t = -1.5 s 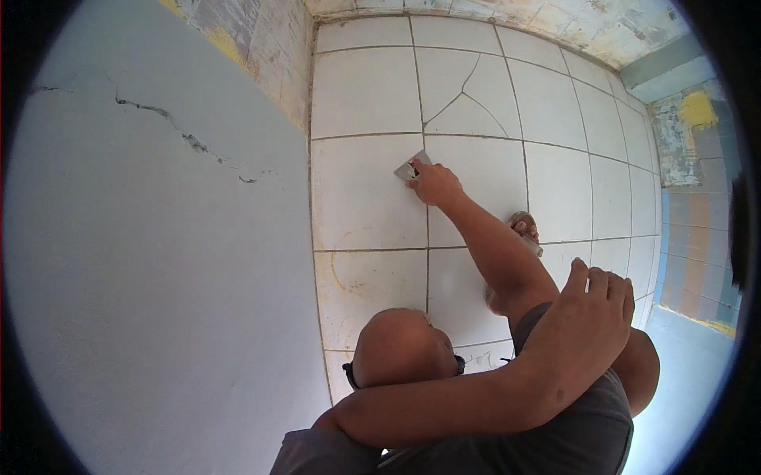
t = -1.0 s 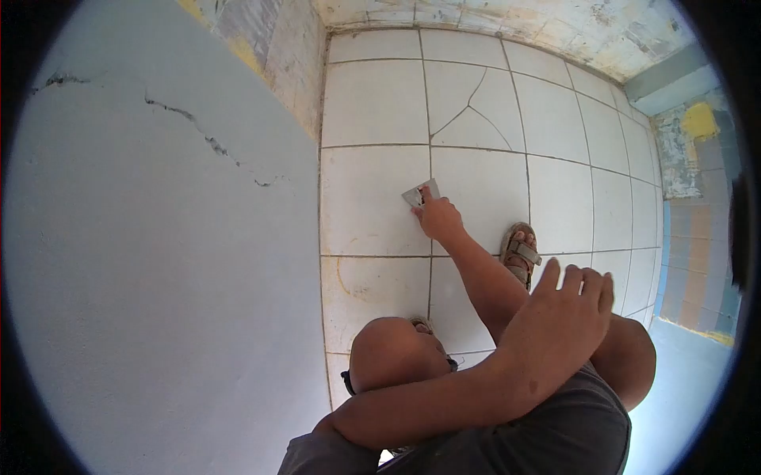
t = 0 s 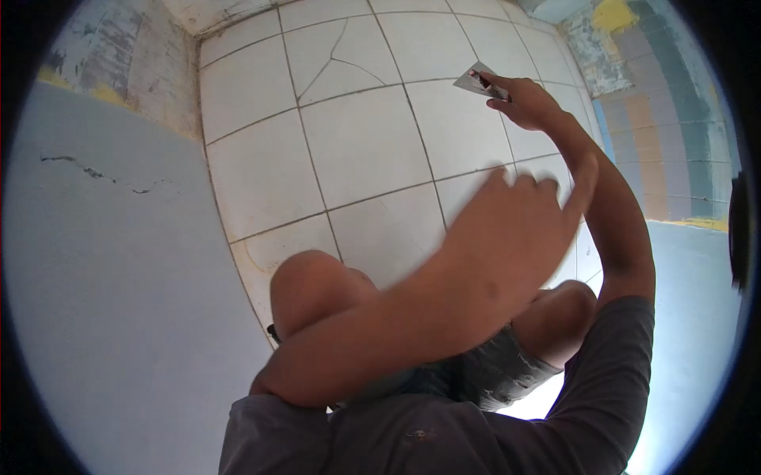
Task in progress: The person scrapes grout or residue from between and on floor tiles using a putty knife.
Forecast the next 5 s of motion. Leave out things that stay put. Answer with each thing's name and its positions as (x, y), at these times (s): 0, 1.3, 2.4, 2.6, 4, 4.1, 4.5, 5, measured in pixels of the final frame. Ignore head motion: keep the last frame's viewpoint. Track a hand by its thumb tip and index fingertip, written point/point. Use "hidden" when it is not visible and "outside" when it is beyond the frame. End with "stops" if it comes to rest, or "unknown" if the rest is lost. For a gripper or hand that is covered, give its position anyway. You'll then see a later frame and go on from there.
metal putty knife: (485, 83) (350, 204) (482, 155) (520, 197) (500, 216) (503, 238) (505, 233) (494, 223)
left hand: (532, 243)/(572, 172) (378, 417)/(373, 394) (426, 406)/(407, 382) (445, 401)/(433, 367) (402, 344)/(379, 308) (405, 344)/(380, 309) (376, 345)/(348, 314) (387, 333)/(358, 301)
right hand: (492, 102)/(482, 74) (359, 218)/(345, 191) (487, 176)/(481, 144) (519, 213)/(513, 186) (493, 226)/(496, 207) (495, 240)/(499, 219) (498, 236)/(502, 218) (488, 228)/(488, 208)

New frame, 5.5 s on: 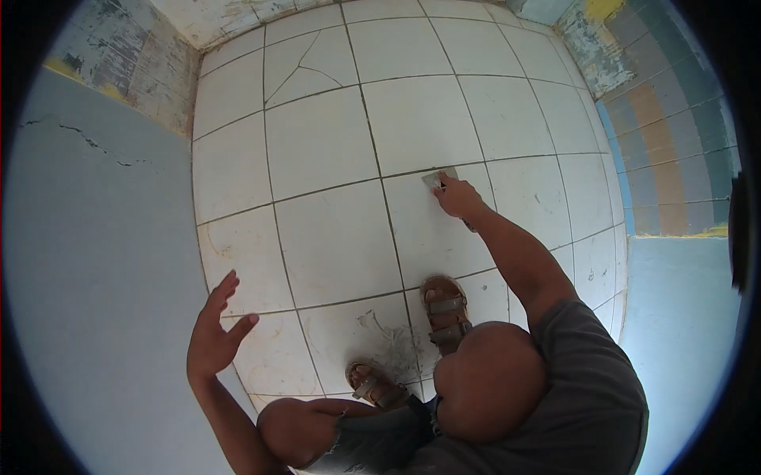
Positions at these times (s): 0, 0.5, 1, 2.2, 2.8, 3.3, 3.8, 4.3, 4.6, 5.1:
metal putty knife: (444, 184) (452, 225) (463, 274) (406, 226) (410, 243) (495, 249) (546, 256) (545, 207) (541, 196) (546, 202)
left hand: (255, 324)/(234, 275) (264, 333)/(241, 280) (255, 358)/(232, 302) (252, 344)/(227, 289) (242, 357)/(215, 307) (311, 344)/(298, 284) (416, 316)/(429, 240) (504, 287)/(505, 207) (546, 305)/(540, 224) (538, 265)/(540, 214)
right hand: (436, 196)/(443, 180) (441, 229)/(448, 208) (453, 279)/(457, 254) (401, 242)/(400, 220) (401, 254)/(404, 230) (490, 269)/(491, 235) (541, 264)/(545, 248) (542, 215)/(543, 200) (538, 206)/(538, 193) (541, 211)/(542, 199)

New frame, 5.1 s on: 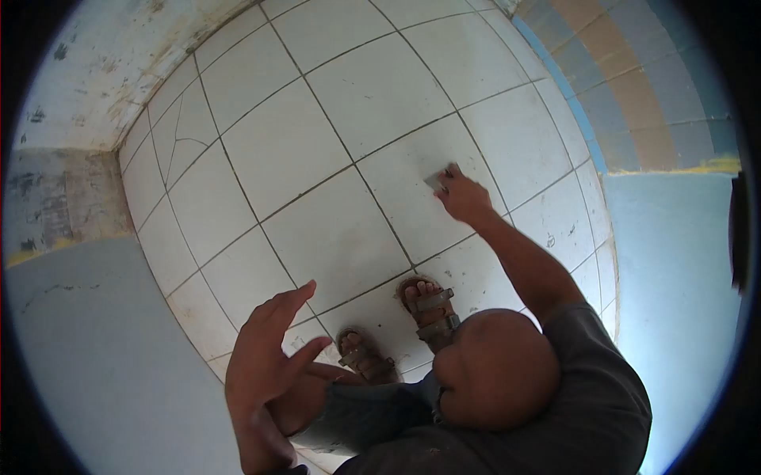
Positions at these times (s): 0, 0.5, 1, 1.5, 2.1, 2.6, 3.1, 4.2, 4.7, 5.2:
metal putty knife: (446, 182) (459, 201) (472, 185) (472, 187) (459, 169) (461, 183) (464, 186) (438, 188) (431, 179) (412, 214)
left hand: (322, 342)/(309, 286) (299, 347)/(288, 290) (321, 333)/(312, 272) (328, 347)/(318, 283) (324, 375)/(307, 311) (321, 357)/(305, 294) (306, 353)/(290, 289) (306, 368)/(289, 306) (295, 368)/(272, 311) (308, 366)/(288, 305)
right hand: (440, 197)/(443, 178) (450, 210)/(451, 195) (461, 187)/(462, 176) (460, 195)/(461, 181) (453, 178)/(454, 160) (454, 198)/(455, 187) (455, 197)/(456, 187) (436, 207)/(436, 193) (421, 186)/(423, 176) (403, 232)/(401, 216)

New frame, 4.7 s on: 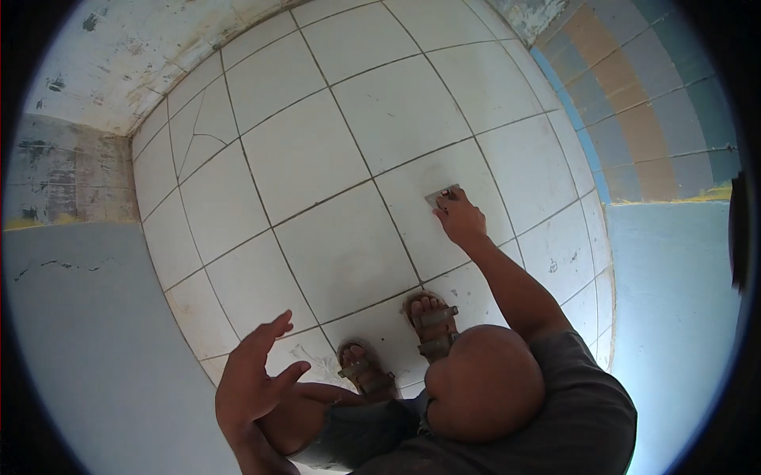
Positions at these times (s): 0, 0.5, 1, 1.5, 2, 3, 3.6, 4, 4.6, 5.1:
metal putty knife: (446, 199) (425, 232) (412, 203) (480, 183) (479, 203) (457, 133) (456, 125) (447, 122) stops
left hand: (308, 371)/(291, 311) (322, 369)/(308, 307) (318, 391)/(300, 334) (330, 363)/(322, 297) (326, 361)/(317, 294) (304, 332)/(288, 285) (319, 275)/(306, 233) (302, 288)/(290, 243) (309, 290)/(296, 244) (305, 304)/(287, 256)
right hand: (436, 206)/(438, 196) (415, 249)/(415, 233) (404, 222)/(405, 207) (471, 199)/(476, 187) (469, 208)/(474, 197) (451, 141)/(456, 131) (449, 130)/(452, 121) (440, 130)/(444, 120) stops

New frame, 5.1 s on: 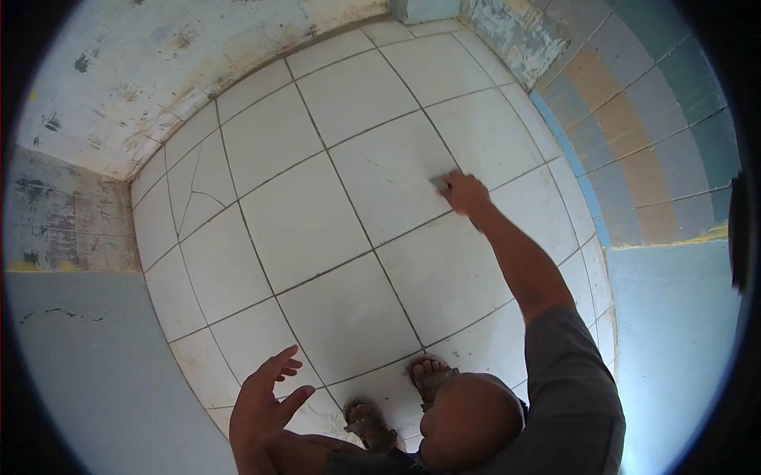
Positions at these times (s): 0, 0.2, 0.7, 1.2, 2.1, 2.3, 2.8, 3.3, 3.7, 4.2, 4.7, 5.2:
metal putty knife: (447, 184) (449, 181) (399, 196) (398, 177) (380, 174) (368, 159) (357, 140) (426, 260) (394, 252) (419, 255) (400, 232) (401, 234)
left hand: (315, 394)/(294, 350) (314, 401)/(294, 356) (305, 398)/(284, 354) (310, 400)/(292, 354) (309, 398)/(291, 346) (317, 406)/(301, 354) (311, 418)/(292, 372) (318, 412)/(301, 364) (317, 424)/(297, 376) (336, 439)/(327, 390) (326, 435)/(310, 387) (331, 441)/(315, 394)
right hand: (439, 191)/(446, 181) (439, 193)/(446, 183) (394, 203)/(404, 193) (389, 194)/(399, 186) (370, 178)/(382, 171) (364, 174)/(377, 169) (351, 150)/(367, 148) (418, 269)/(425, 256) (391, 265)/(400, 252) (414, 274)/(410, 255) (395, 247)/(389, 234) (397, 248)/(392, 234)

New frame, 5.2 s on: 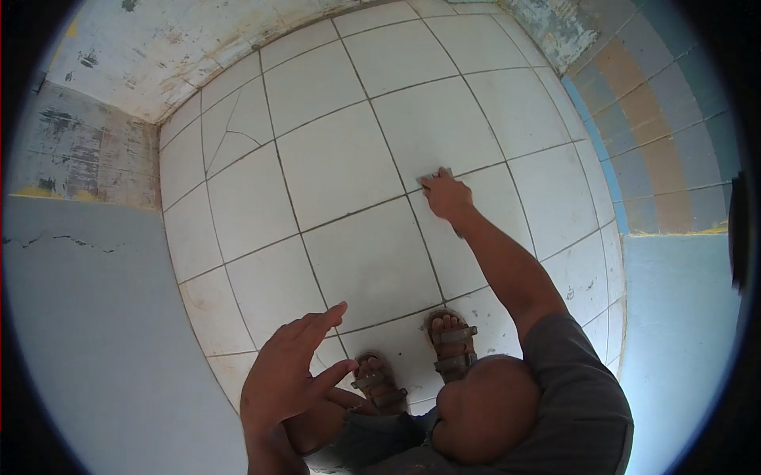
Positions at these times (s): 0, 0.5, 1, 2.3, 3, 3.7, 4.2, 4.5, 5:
metal putty knife: (435, 182) (482, 205) (457, 195) (577, 280) (573, 310) (567, 315) (573, 309) (567, 314) (590, 291)
left hand: (352, 367)/(346, 302) (353, 368)/(345, 306) (352, 376)/(356, 311) (379, 428)/(402, 373) (398, 400)/(413, 331) (464, 394)/(501, 332) (463, 356)/(488, 303) (459, 355)/(472, 302) (455, 346)/(472, 289)
right hand: (430, 194)/(426, 182) (490, 223)/(481, 207) (468, 217)/(466, 210) (577, 299)/(577, 274) (571, 321)/(572, 307) (561, 317)/(566, 305) (566, 310)/(571, 303) (564, 310)/(571, 300) (584, 291)/(588, 286)

